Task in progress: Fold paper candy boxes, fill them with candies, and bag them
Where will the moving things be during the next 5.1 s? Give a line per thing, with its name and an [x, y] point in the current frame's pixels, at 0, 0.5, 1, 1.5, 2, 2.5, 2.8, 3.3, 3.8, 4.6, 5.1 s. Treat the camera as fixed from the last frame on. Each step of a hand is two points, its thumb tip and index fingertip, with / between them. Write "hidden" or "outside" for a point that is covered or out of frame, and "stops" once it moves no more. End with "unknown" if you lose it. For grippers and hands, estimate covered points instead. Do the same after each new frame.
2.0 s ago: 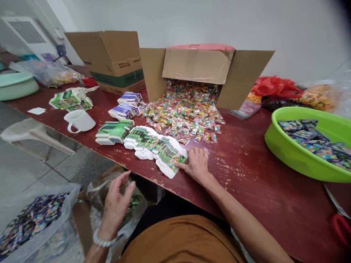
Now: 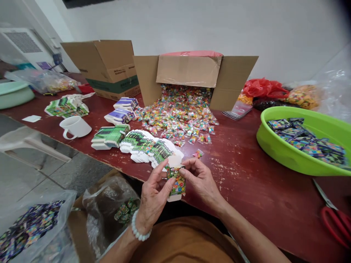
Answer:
green printed paper candy box: [176, 182] [177, 193] [170, 195] [170, 194] [175, 202] [149, 217] [165, 190] stops
small clear packet of colorful candy: [198, 154] [198, 154] [198, 154] [198, 154] [193, 157] [191, 159] [175, 171] hidden hidden hidden hidden
left hand: [176, 180]/[167, 161] [175, 178]/[175, 178] [171, 173]/[179, 180] [167, 172]/[180, 173] [176, 185]/[178, 178] [154, 219]/[157, 211] [172, 190]/[175, 176] [164, 170]/[178, 177] [166, 173]/[177, 173] [163, 169]/[177, 168] [165, 170]/[173, 167]
right hand: [181, 171]/[182, 168] [179, 174]/[181, 169] [177, 179]/[174, 180] [174, 177]/[177, 179] [186, 162]/[183, 161] [191, 154]/[193, 155] [177, 166]/[180, 165] [177, 172]/[175, 162] [177, 174]/[173, 167] [171, 180]/[173, 181] [167, 219]/[164, 176]

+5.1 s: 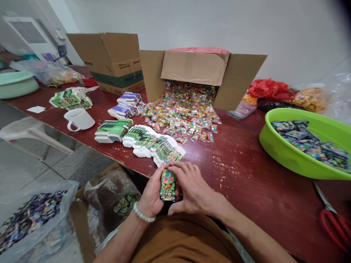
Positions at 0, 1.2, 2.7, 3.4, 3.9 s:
green printed paper candy box: [169, 151] [169, 155] [177, 174] [174, 186] [171, 186]
left hand: [168, 165]/[175, 162] [157, 164]/[156, 154] [178, 174]/[171, 159] [175, 173]/[174, 171] [170, 167]/[181, 168]
right hand: [168, 211]/[166, 170] [184, 150]/[184, 154] [181, 166]/[180, 161] [179, 169]/[182, 174] [177, 168]/[178, 169]

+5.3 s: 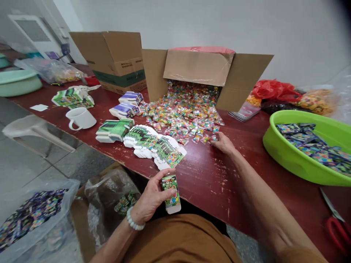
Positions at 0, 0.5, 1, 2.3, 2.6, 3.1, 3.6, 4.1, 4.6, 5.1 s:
green printed paper candy box: [171, 193] [171, 174] [178, 195] [173, 191] [170, 191] [161, 191] hidden hidden hidden hidden
green printed paper candy box: [169, 153] [169, 153] [169, 153] [169, 153] [169, 153] [169, 153] [168, 154] [170, 181] [169, 196] [169, 191]
small clear packet of colorful candy: [214, 137] [191, 168] hidden hidden hidden hidden hidden hidden hidden hidden
left hand: [178, 189]/[175, 171] [170, 174]/[161, 166] [186, 202]/[187, 181] [171, 166]/[185, 169] [174, 171]/[181, 170] [160, 170]/[168, 167] [104, 185]/[103, 180] [170, 181]/[182, 174] [171, 218]/[190, 196] [185, 198]/[187, 194]
right hand: [211, 142]/[213, 134] [193, 168]/[193, 167] [189, 166]/[187, 171] [176, 176]/[177, 178] [175, 187]/[174, 181] [163, 208]/[158, 174] [178, 157]/[184, 149] [183, 160]/[184, 160] [182, 164]/[176, 158] [185, 173]/[178, 161]

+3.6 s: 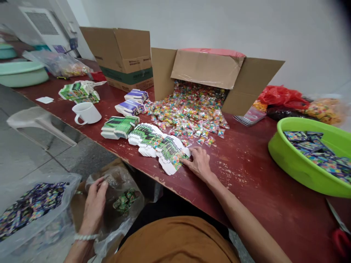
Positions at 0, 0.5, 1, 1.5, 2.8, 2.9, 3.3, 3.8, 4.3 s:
green printed paper candy box: [173, 154] [180, 181] [181, 196] [180, 190] [182, 191] [182, 191] [182, 190] [182, 189] [180, 188]
left hand: [107, 182]/[106, 177] [179, 182]/[189, 175] [182, 221]/[198, 198] [195, 200]/[195, 197] [183, 176]/[176, 169] [182, 174]/[179, 168] [179, 168]/[192, 176] [179, 170]/[192, 178] [182, 175]/[184, 168]
right hand: [182, 158]/[188, 151] [191, 162]/[191, 162] [191, 165]/[184, 159] [195, 175]/[186, 162] [189, 173]/[188, 174] [190, 173]/[188, 174] [188, 174]/[186, 175] [186, 172]/[187, 176] [193, 159]/[190, 159]

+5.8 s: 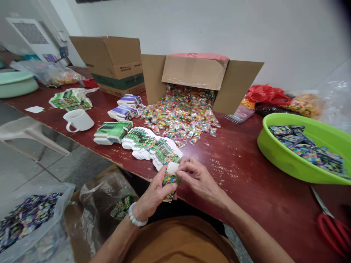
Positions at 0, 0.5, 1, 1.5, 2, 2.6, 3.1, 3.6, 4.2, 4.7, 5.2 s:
green printed paper candy box: [170, 184] [169, 190] [169, 190] [168, 188] [106, 198] hidden hidden hidden hidden hidden hidden
green printed paper candy box: [166, 153] [166, 153] [166, 153] [166, 153] [166, 153] [167, 160] [169, 187] [170, 177] [172, 189] [166, 185] [165, 183]
left hand: [179, 182]/[180, 169] [172, 171]/[178, 173] [166, 165]/[179, 164] [167, 166]/[174, 163] [105, 187]/[104, 183] [160, 165]/[159, 154] [172, 203]/[186, 191] [180, 180]/[181, 178] [170, 174]/[170, 174] [166, 170]/[165, 167] [164, 164]/[179, 173]
right hand: [181, 169]/[179, 173] [175, 175]/[174, 175] [174, 173]/[176, 177] [170, 204]/[165, 173] [175, 160]/[181, 147] [180, 155]/[183, 157] [178, 161]/[174, 160] [176, 172]/[175, 171] [177, 169]/[179, 173] [174, 169]/[175, 173] [168, 171]/[170, 172]

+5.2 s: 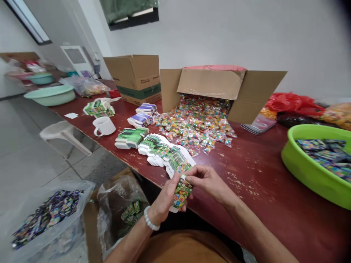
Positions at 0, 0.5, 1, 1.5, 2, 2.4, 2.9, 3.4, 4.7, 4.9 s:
green printed paper candy box: [181, 192] [181, 195] [182, 194] [186, 202] [158, 228] [181, 189] [181, 191] [181, 197] [131, 195] hidden
small clear packet of colorful candy: [207, 150] [207, 150] [207, 150] [210, 151] [211, 152] [190, 173] hidden hidden hidden hidden
left hand: [180, 172]/[194, 183] [181, 176]/[191, 178] [182, 174]/[193, 175] [187, 188]/[189, 182] [158, 232]/[162, 221] [187, 195]/[189, 180] [180, 174]/[192, 181] [179, 172]/[192, 173] [138, 192]/[129, 184] [140, 189]/[133, 178]
right hand: [184, 179]/[185, 180] [187, 182]/[187, 187] [186, 179]/[189, 185] [200, 157]/[197, 157] [214, 151]/[210, 150] [193, 166]/[191, 162] [196, 169]/[195, 162] [187, 184]/[183, 185] [186, 169]/[193, 154] [186, 169]/[194, 161]

